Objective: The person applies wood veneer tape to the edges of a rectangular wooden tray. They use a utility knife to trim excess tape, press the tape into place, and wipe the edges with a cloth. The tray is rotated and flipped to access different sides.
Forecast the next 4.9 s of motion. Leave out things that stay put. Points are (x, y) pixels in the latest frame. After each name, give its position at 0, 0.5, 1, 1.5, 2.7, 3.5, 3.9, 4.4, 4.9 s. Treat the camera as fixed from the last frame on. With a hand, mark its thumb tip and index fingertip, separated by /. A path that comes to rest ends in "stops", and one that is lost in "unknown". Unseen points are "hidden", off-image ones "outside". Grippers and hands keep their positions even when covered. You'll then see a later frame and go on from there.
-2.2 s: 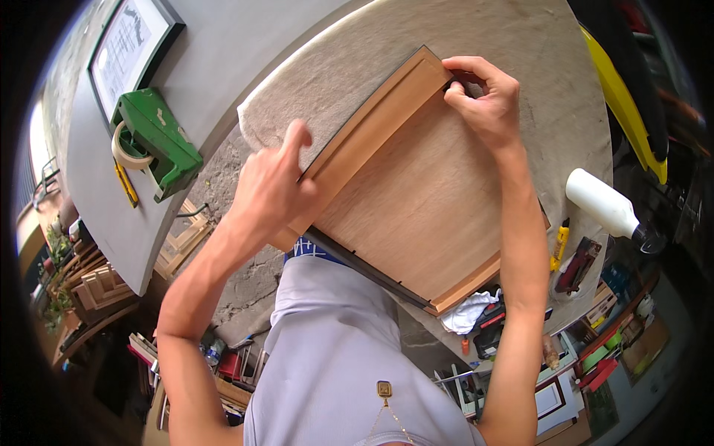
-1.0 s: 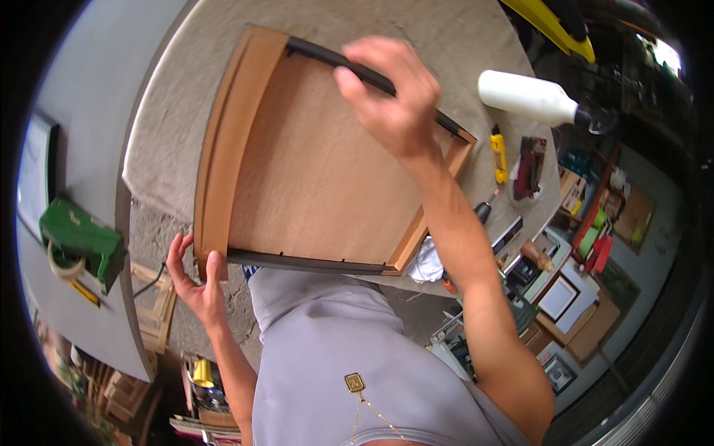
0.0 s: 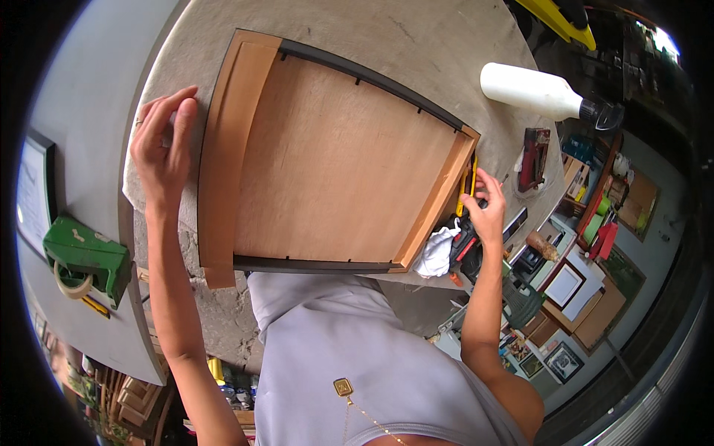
wooden tray frame with black edges: (332, 165) (319, 167) (303, 165) (304, 164) (304, 165) (309, 173) (281, 203) (304, 184) (302, 187)
yellow utility knife: (467, 184) (499, 172) (337, 68) (307, 57) (285, 54) (351, 140) (262, 271) (257, 265) (253, 267)
left hand: (189, 104)/(192, 91) (230, 44)/(225, 42) (235, 45)/(229, 42) (239, 49)/(230, 50) (245, 46)/(232, 50) (237, 40)/(230, 47) (179, 237)/(177, 220) (227, 253)/(212, 236) (226, 253)/(214, 240)
right hand: (463, 197)/(478, 169) (490, 178)/(501, 146) (353, 94)/(355, 56) (344, 74)/(315, 42) (323, 66)/(303, 40) (387, 161)/(346, 94) (279, 273)/(259, 252) (276, 263)/(258, 244) (274, 263)/(256, 245)

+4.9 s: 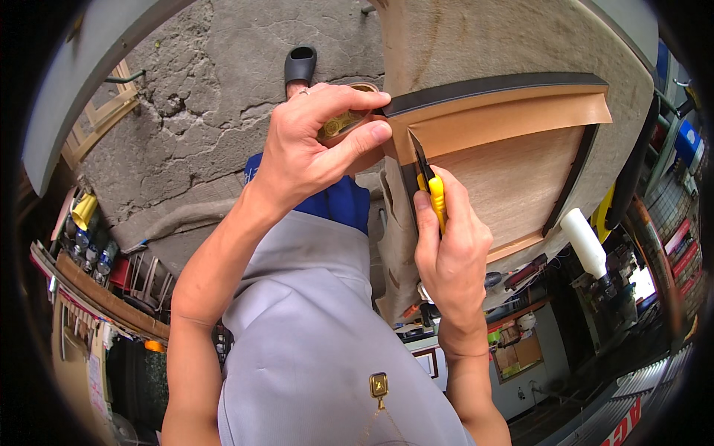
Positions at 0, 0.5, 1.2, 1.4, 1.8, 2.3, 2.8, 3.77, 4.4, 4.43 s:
yellow utility knife: (432, 190) (432, 189) (436, 222) (421, 193) (422, 191) (422, 190) (420, 190) (423, 197) (423, 212) (423, 212)
right hand: (423, 199)/(434, 168) (422, 198)/(434, 166) (423, 232)/(437, 197) (406, 204)/(423, 166) (404, 200)/(424, 166) (404, 200)/(423, 165) (404, 199)/(423, 162) (406, 206)/(425, 172) (410, 217)/(427, 185) (410, 218)/(427, 186)

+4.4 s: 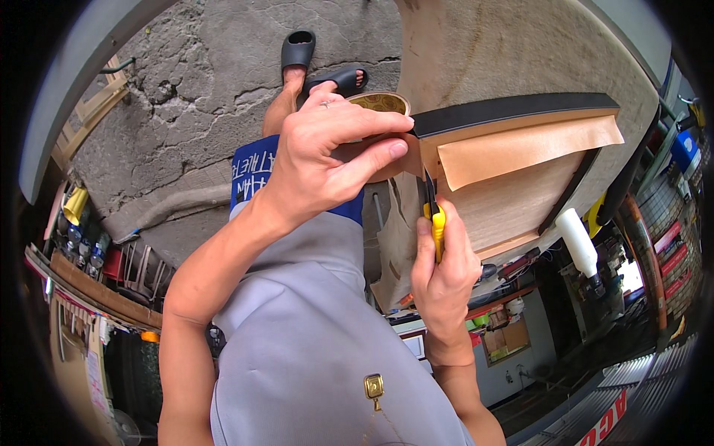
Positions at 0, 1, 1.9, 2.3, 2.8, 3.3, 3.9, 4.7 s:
wooden tray frame with black edges: (511, 184) (505, 181) (505, 181) (501, 184) (550, 152) (563, 169) (552, 148) (546, 143)
yellow utility knife: (436, 219) (443, 230) (480, 251) (490, 239) (609, 154) (489, 222) (490, 253) (490, 253)
roll of brown tape: (375, 129) (367, 144) hidden hidden hidden hidden hidden hidden
left hand: (393, 147)/(404, 123) (377, 170)/(403, 127) unknown
right hand: (423, 224)/(442, 195) (425, 224)/(448, 211) (472, 247)/(482, 251) (484, 238)/(496, 236) (599, 156)/(610, 149) (482, 218)/(490, 224) (443, 213)/(445, 210) (447, 44)/(445, 37)

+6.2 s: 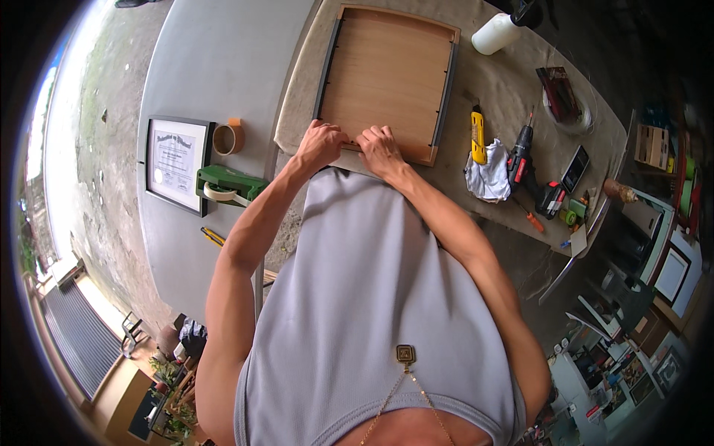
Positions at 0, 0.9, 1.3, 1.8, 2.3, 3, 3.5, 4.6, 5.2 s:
white and black cloth: (489, 173) (489, 173) (489, 173) (489, 173) (489, 173) (489, 173) (489, 173) (528, 201) (420, 198)
left hand: (337, 144)/(345, 143) (321, 149)/(329, 142) (367, 157)/(377, 143) (379, 159)/(385, 150) (388, 152)/(392, 153) (382, 157)/(388, 150) (347, 152)/(353, 146) (374, 148)/(381, 138) (416, 156)/(419, 139)
right hand: (362, 148)/(360, 144) (348, 149)/(346, 142) (381, 162)/(387, 145) (398, 164)/(400, 150) (404, 164)/(407, 154) (411, 163)/(416, 155) (396, 159)/(398, 153) (534, 210)/(539, 193) (435, 199)/(439, 191)

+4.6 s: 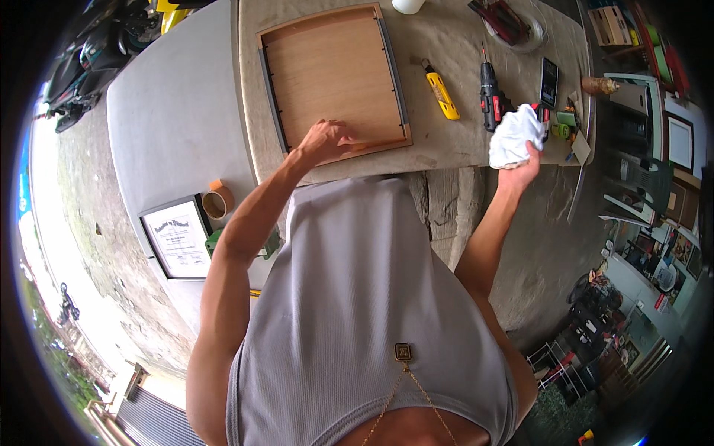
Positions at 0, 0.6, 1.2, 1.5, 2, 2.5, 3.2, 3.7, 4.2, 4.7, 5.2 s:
wooden tray frame with black edges: (334, 84) (332, 80) (329, 88) (327, 88) (327, 82) (329, 91) (327, 93) (322, 94) (323, 87) (324, 97) (329, 95)
white and black cloth: (517, 136) (414, 179) (402, 166) (412, 135) (361, 110) (384, 103) (360, 113) (321, 122) (333, 129) (402, 119) (415, 102)
left hand: (352, 148)/(355, 136) (394, 138)/(389, 121) (323, 155)/(331, 123) (307, 153)/(325, 124) (293, 150)/(278, 137) (291, 155)/(284, 150) (295, 152)/(290, 149) (298, 151)/(293, 148) (299, 151)/(294, 148) (295, 150)/(287, 149) (292, 150)/(286, 150)
right hand: (526, 141)/(524, 122) (428, 172)/(430, 162) (388, 157)/(387, 147) (380, 141)/(378, 140) (352, 142)/(351, 146) (387, 136)/(384, 137) (359, 146)/(359, 143) (317, 152)/(317, 151) (310, 153)/(311, 142) (390, 136)/(390, 121) (397, 120)/(397, 115)

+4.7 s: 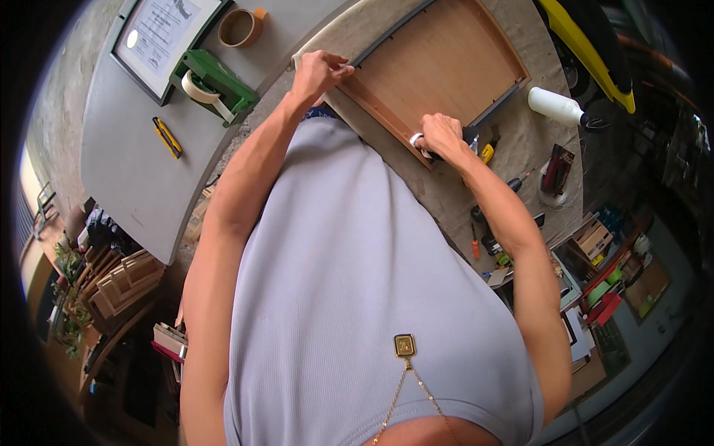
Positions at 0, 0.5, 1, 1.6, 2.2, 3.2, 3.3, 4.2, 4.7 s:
wooden tray frame with black edges: (435, 76) (439, 79) (448, 82) (443, 99) (442, 95) (442, 95) (434, 83) (423, 86) (423, 86)
roll of brown tape: (240, 28) (240, 28) (240, 28) (240, 28) (240, 28) (448, 137) (448, 142) (409, 149) (397, 163)
white and black cloth: (442, 145) (461, 145) (429, 176) (437, 195) (472, 192) stops
left hand: (351, 68)/(344, 59) (348, 65)/(342, 58) (334, 67)/(332, 57) (347, 67)/(321, 75) (267, 57)/(254, 43) (399, 104)/(379, 78) (378, 85)/(349, 55) (451, 176)/(448, 158) (471, 151)/(474, 147)
right hand: (417, 142)/(428, 134) (434, 139)/(438, 135) (424, 144)/(431, 152) (432, 160)/(436, 168) (449, 172)/(457, 169) (447, 166)/(457, 144) (448, 161)/(459, 146) (423, 200)/(431, 182) (425, 179)/(425, 176)

